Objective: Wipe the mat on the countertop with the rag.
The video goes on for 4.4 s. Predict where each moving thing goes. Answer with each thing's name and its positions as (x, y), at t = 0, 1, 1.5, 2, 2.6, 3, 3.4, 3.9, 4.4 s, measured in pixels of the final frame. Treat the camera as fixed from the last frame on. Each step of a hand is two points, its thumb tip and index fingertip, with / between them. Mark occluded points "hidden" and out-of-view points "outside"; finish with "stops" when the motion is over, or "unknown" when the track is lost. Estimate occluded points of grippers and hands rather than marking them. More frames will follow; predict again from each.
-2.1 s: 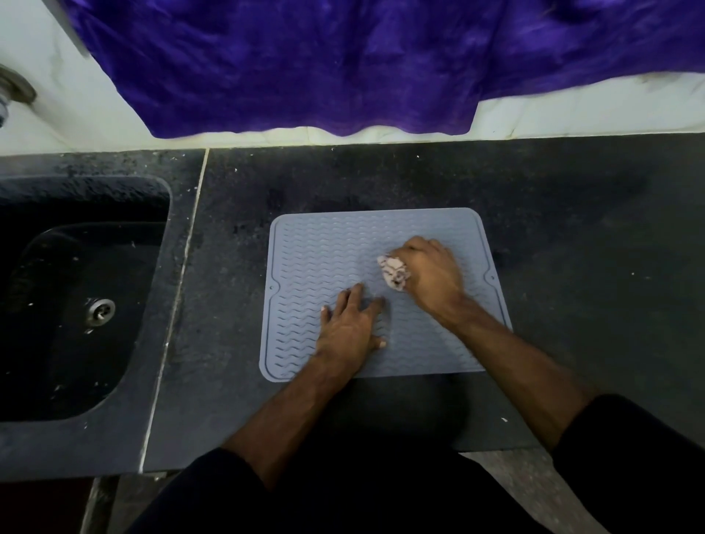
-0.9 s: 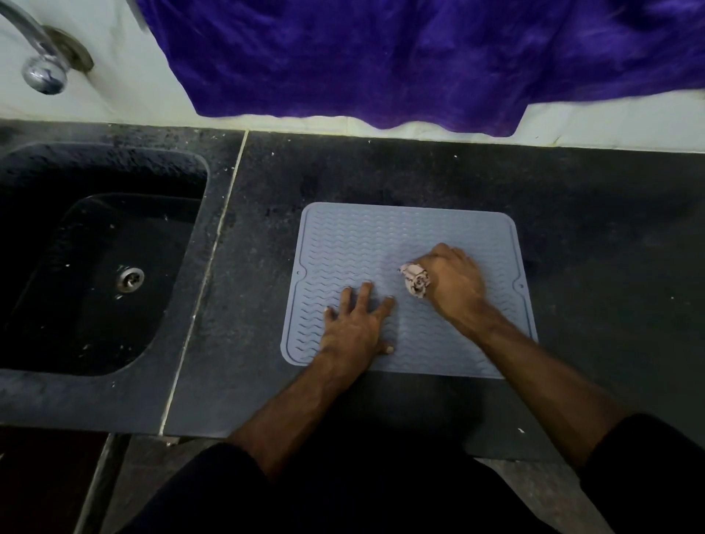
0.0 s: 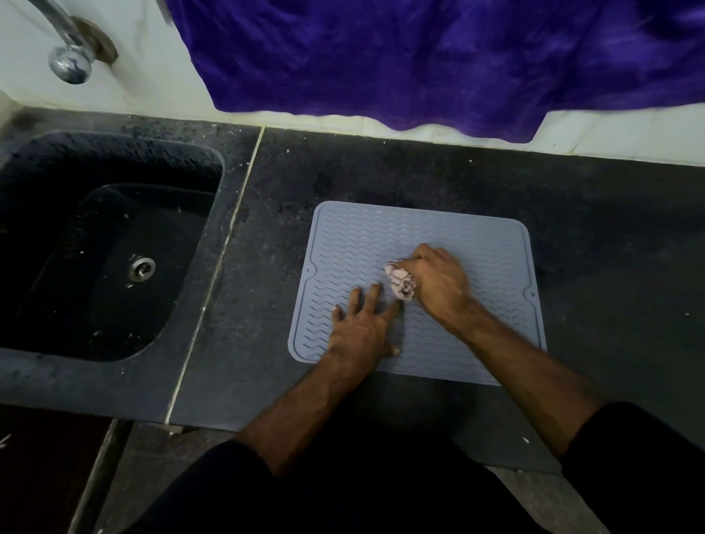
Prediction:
pink patterned rag: (402, 281) (373, 276) (373, 275) (367, 280) (363, 274) (358, 279) (342, 284) (373, 284) (336, 299)
left hand: (395, 350)/(399, 293) (373, 351)/(379, 295) (372, 352)/(378, 296) (374, 352)/(378, 295) (372, 351)/(378, 296) (373, 352)/(378, 296) (374, 352)/(378, 297) (364, 352)/(364, 301) (360, 357)/(360, 306)
right hand: (398, 278)/(396, 265) (375, 283)/(365, 260) (379, 276)/(373, 263) (369, 281)/(364, 267) (364, 278)/(368, 273) (359, 285)/(360, 272) (343, 284)/(341, 273) (380, 294)/(374, 277) (330, 297)/(340, 288)

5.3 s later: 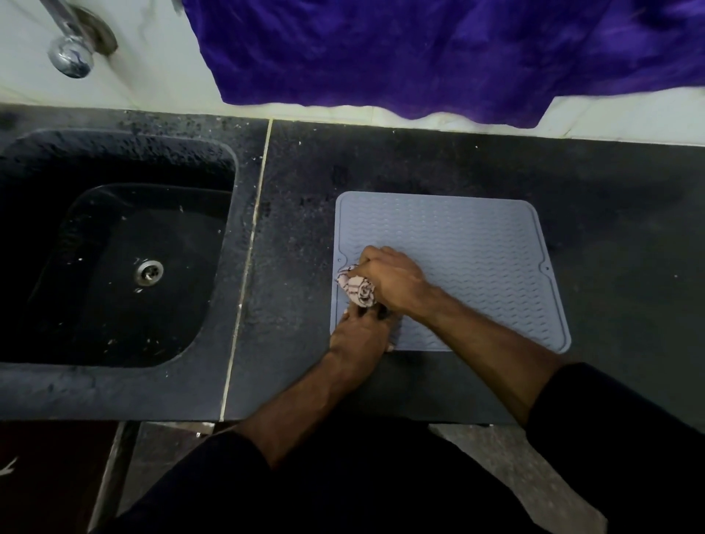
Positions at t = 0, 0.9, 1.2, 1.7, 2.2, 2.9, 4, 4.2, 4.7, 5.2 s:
pink patterned rag: (358, 287) (383, 280) (370, 296) (392, 296) (405, 284) (449, 287) (492, 284) (488, 274) (516, 275) (533, 289)
left hand: (386, 342)/(397, 302) (391, 338)/(397, 305) (389, 333)/(391, 313) (392, 335)/(392, 304) (398, 328)/(395, 281) (397, 329)/(393, 287) (395, 327)/(390, 283) stops
right hand: (348, 283)/(357, 274) (388, 286)/(378, 272) (365, 296)/(366, 276) (400, 304)/(387, 280) (408, 287)/(396, 267) (455, 292)/(443, 269) (493, 285)/(488, 266) (489, 274)/(486, 262) (513, 279)/(514, 266) (525, 285)/(526, 276)

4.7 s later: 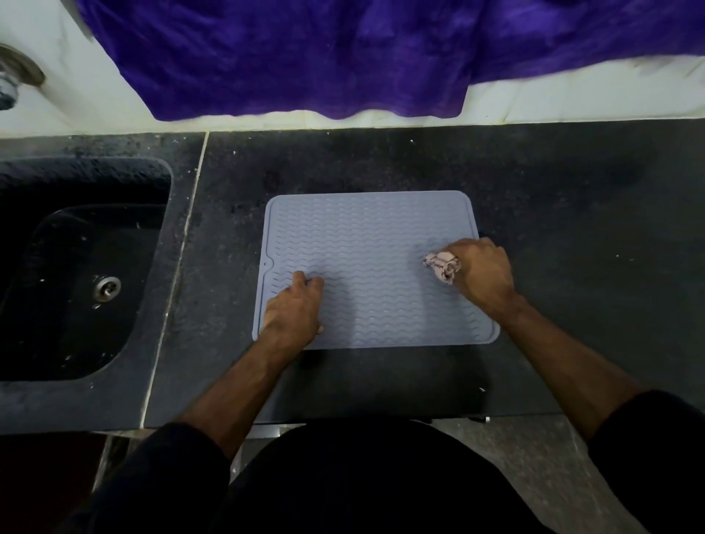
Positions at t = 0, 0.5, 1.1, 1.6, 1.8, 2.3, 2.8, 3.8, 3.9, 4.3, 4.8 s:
pink patterned rag: (443, 266) (457, 279) (464, 276) (439, 289) (437, 282) (454, 289) (454, 292) (438, 297) (451, 293) (390, 295) (361, 294)
right hand: (440, 271)/(442, 257) (447, 275)/(453, 266) (461, 277)/(469, 271) (446, 300)/(440, 275) (443, 285)/(440, 272) (459, 294)/(458, 279) (461, 298)/(460, 282) (448, 304)/(440, 279) (458, 299)/(458, 285) (400, 298)/(387, 272) (372, 296)/(357, 272)

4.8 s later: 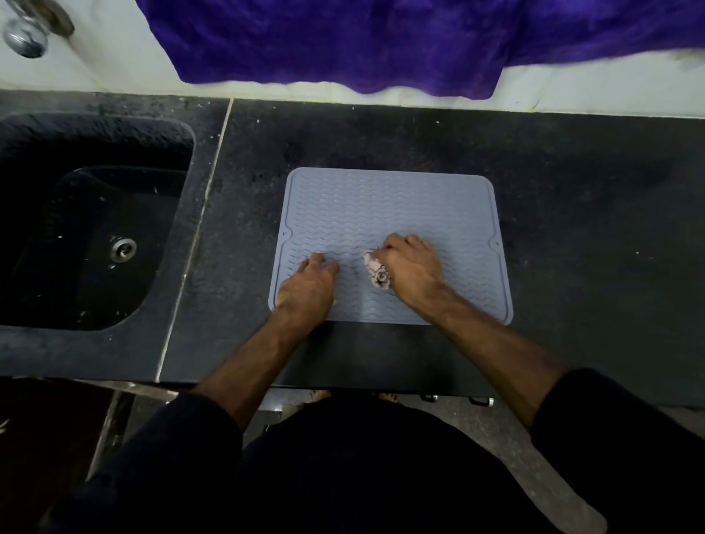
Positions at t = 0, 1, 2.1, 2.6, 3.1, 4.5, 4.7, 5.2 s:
pink patterned rag: (378, 270) (350, 263) (341, 265) (312, 263) (293, 264) (338, 274) (299, 285) (316, 283)
left hand: (335, 299)/(335, 262) (334, 305)/(333, 258) (335, 308)/(326, 260) (320, 309)/(304, 260) (309, 307)/(300, 271) (311, 311)/(259, 240) (314, 310)/(260, 239) (319, 304)/(269, 239)
right hand: (389, 273)/(375, 248) (351, 263)/(345, 249) (344, 262)/(342, 252) (319, 266)/(312, 246) (300, 268)/(295, 250) (349, 279)/(340, 262) (292, 289)/(291, 267) (320, 292)/(307, 265)

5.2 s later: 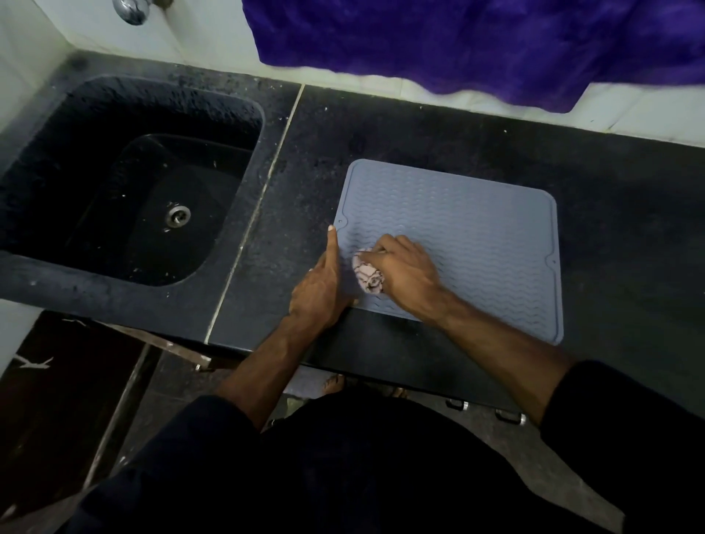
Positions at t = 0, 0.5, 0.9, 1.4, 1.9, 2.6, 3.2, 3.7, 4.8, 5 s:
pink patterned rag: (368, 274) (400, 278) (433, 288) (426, 283) (419, 282) (468, 289) (498, 297) (485, 292) (506, 285) (526, 279)
left hand: (368, 294)/(330, 224) (359, 300)/(332, 228) (357, 301)/(336, 231) (356, 299)/(346, 241) (402, 304)/(393, 242) (398, 304)/(392, 243) (400, 303)/(392, 244) (434, 309)/(429, 250) stops
right hand: (371, 283)/(361, 255) (409, 286)/(393, 255) (438, 288)/(425, 268) (442, 289)/(423, 267) (427, 278)/(409, 259) (479, 294)/(462, 270) (510, 319)/(496, 291) (495, 299)/(483, 272) (503, 284)/(503, 270) (522, 282)/(524, 264)

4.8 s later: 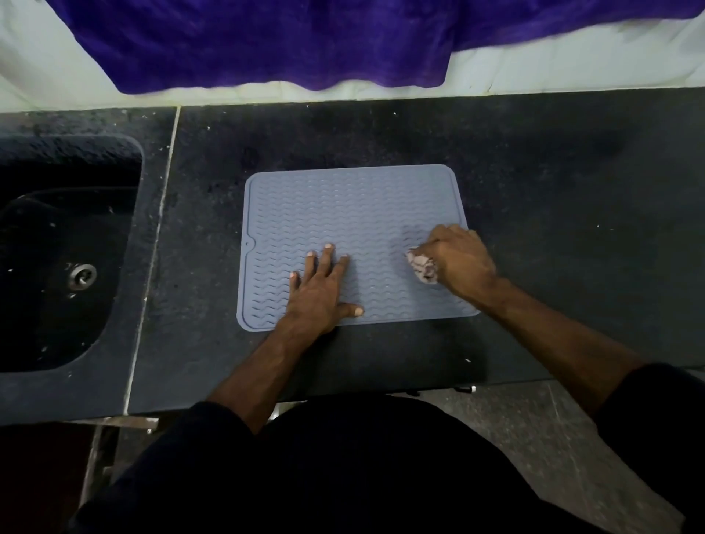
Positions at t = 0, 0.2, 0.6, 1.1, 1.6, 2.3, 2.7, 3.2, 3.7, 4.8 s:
pink patterned rag: (423, 265) (439, 255) (427, 271) (419, 262) (427, 274) (451, 284) (409, 291) (410, 293) (390, 291) (373, 286)
right hand: (419, 266)/(418, 252) (436, 259)/(435, 241) (432, 276)/(420, 252) (429, 273)/(419, 245) (445, 298)/(422, 264) (466, 310)/(450, 276) (422, 304)/(404, 283) (425, 304)/(403, 287) (409, 306)/(385, 285) (392, 304)/(371, 284)

